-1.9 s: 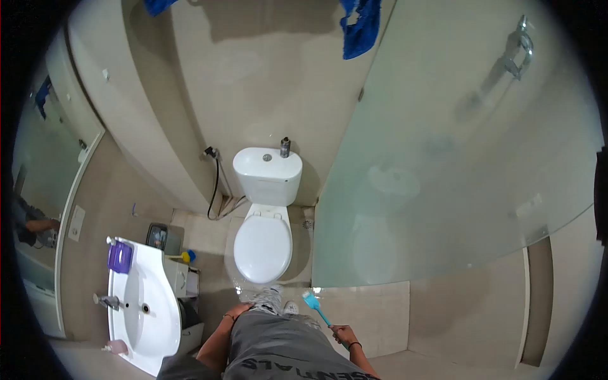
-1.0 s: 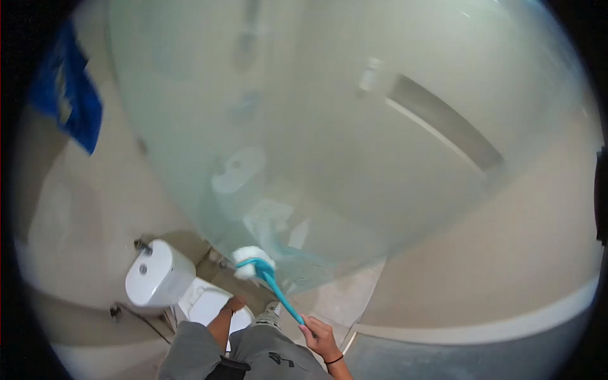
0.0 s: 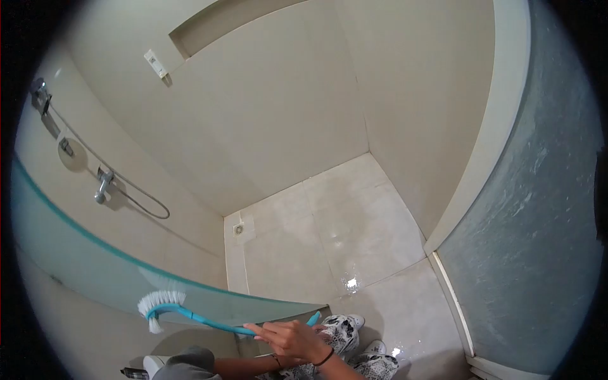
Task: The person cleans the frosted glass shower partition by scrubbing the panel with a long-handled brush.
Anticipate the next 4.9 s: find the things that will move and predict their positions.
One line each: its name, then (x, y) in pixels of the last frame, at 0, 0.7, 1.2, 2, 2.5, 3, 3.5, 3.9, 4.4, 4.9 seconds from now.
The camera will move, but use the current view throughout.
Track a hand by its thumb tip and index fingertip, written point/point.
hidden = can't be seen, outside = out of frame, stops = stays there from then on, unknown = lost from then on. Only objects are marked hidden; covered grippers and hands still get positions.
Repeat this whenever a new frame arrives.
turquoise long-handled brush with white bristles: (214, 324) (177, 303) (184, 310) (231, 288) (232, 312) (214, 319) (220, 315) (252, 296) (232, 320) (264, 302)
left hand: (312, 345)/(312, 335) (229, 336)/(229, 329) (153, 330)/(148, 328) (147, 314)/(128, 304) unknown
right hand: (263, 338)/(246, 323) (209, 351)/(204, 340) (216, 354)/(210, 343) (232, 354)/(241, 357) (238, 355)/(244, 360) (234, 354)/(236, 347) (225, 343)/(231, 333) (249, 336)/(258, 329) (249, 353)/(251, 345) (260, 356)/(264, 345)

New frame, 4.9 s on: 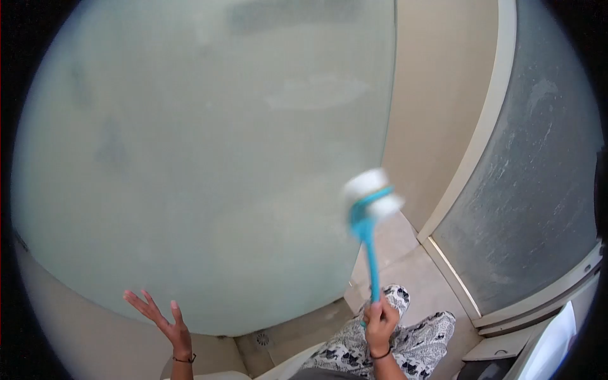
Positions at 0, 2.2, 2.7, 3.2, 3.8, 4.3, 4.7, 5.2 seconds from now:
turquoise long-handled brush with white bristles: (368, 237) hidden (364, 220) (260, 270) (337, 243) (326, 261) (363, 241) (339, 261)

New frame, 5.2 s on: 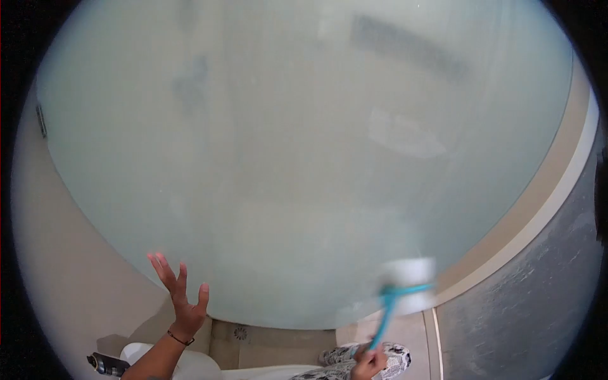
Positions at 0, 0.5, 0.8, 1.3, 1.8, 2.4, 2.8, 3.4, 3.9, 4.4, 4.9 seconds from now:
turquoise long-handled brush with white bristles: (388, 310) (371, 310) (340, 314) (372, 299) (358, 310) (361, 303) (348, 310) (329, 319) (361, 296) (318, 309) (349, 311)
right hand: (371, 349)/(368, 340) (363, 356)/(356, 360) (357, 363)/(361, 353) (371, 358)/(372, 348) (356, 356)/(357, 349) (362, 357)/(364, 344) (350, 354)/(351, 346) (347, 355)/(351, 344) (356, 351)/(353, 341) (339, 357)/(339, 347) (360, 360)/(359, 354)

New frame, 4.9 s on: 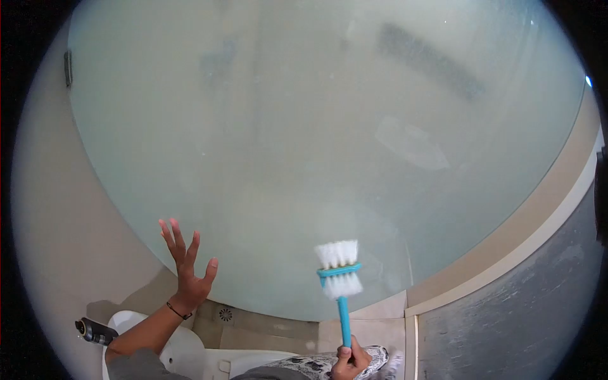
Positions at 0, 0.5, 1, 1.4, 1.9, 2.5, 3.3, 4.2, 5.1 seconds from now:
turquoise long-handled brush with white bristles: (342, 299) (386, 297) (357, 303) (343, 296) (371, 271) (267, 295) (283, 309) (282, 297) (375, 283)
right hand: (347, 345)/(346, 341) (361, 336)/(354, 331) (351, 340)/(348, 331) (352, 345)/(351, 338) (340, 337)/(341, 332) (291, 350)/(291, 346) (290, 344)/(290, 342) (300, 351)/(304, 338) (330, 343)/(332, 330)

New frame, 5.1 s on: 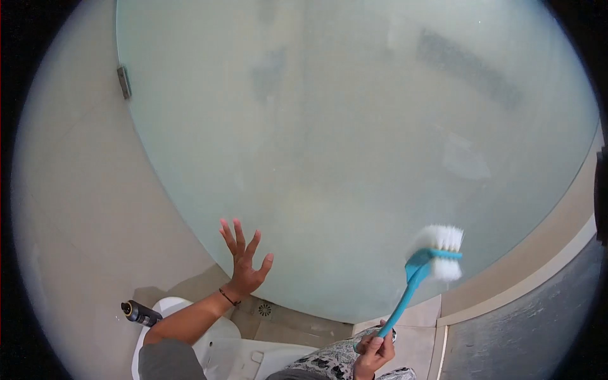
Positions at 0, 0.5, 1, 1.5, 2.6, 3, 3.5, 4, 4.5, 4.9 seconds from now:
turquoise long-handled brush with white bristles: (413, 283) (310, 284) (409, 254) (273, 247) (282, 264) (265, 258) (240, 285) (248, 283) stops
right hand: (367, 336)/(370, 325) (338, 336)/(341, 324) (361, 324)/(367, 309) (326, 314)/(328, 296) (308, 326)/(312, 313) (288, 319)/(293, 305) (263, 310)/(263, 297) (275, 316)/(273, 304) (277, 318)/(276, 306) (283, 320)/(281, 308)

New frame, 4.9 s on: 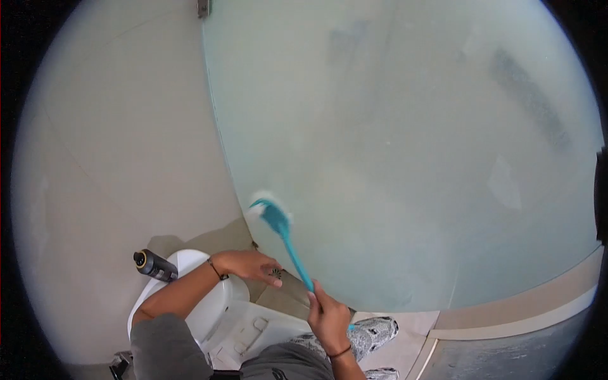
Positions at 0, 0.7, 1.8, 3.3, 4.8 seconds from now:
turquoise long-handled brush with white bristles: (288, 244) (408, 275) (522, 287) (510, 284) (349, 237)
left hand: (279, 287)/(278, 270) (280, 290)/(279, 272) (282, 287)/(278, 269) (281, 279)/(279, 264) (297, 268)/(300, 258)
right hand: (315, 295)/(316, 282) (393, 325)/(401, 314) (468, 335)/(468, 319) (471, 327)/(476, 315) (349, 298)/(355, 286)

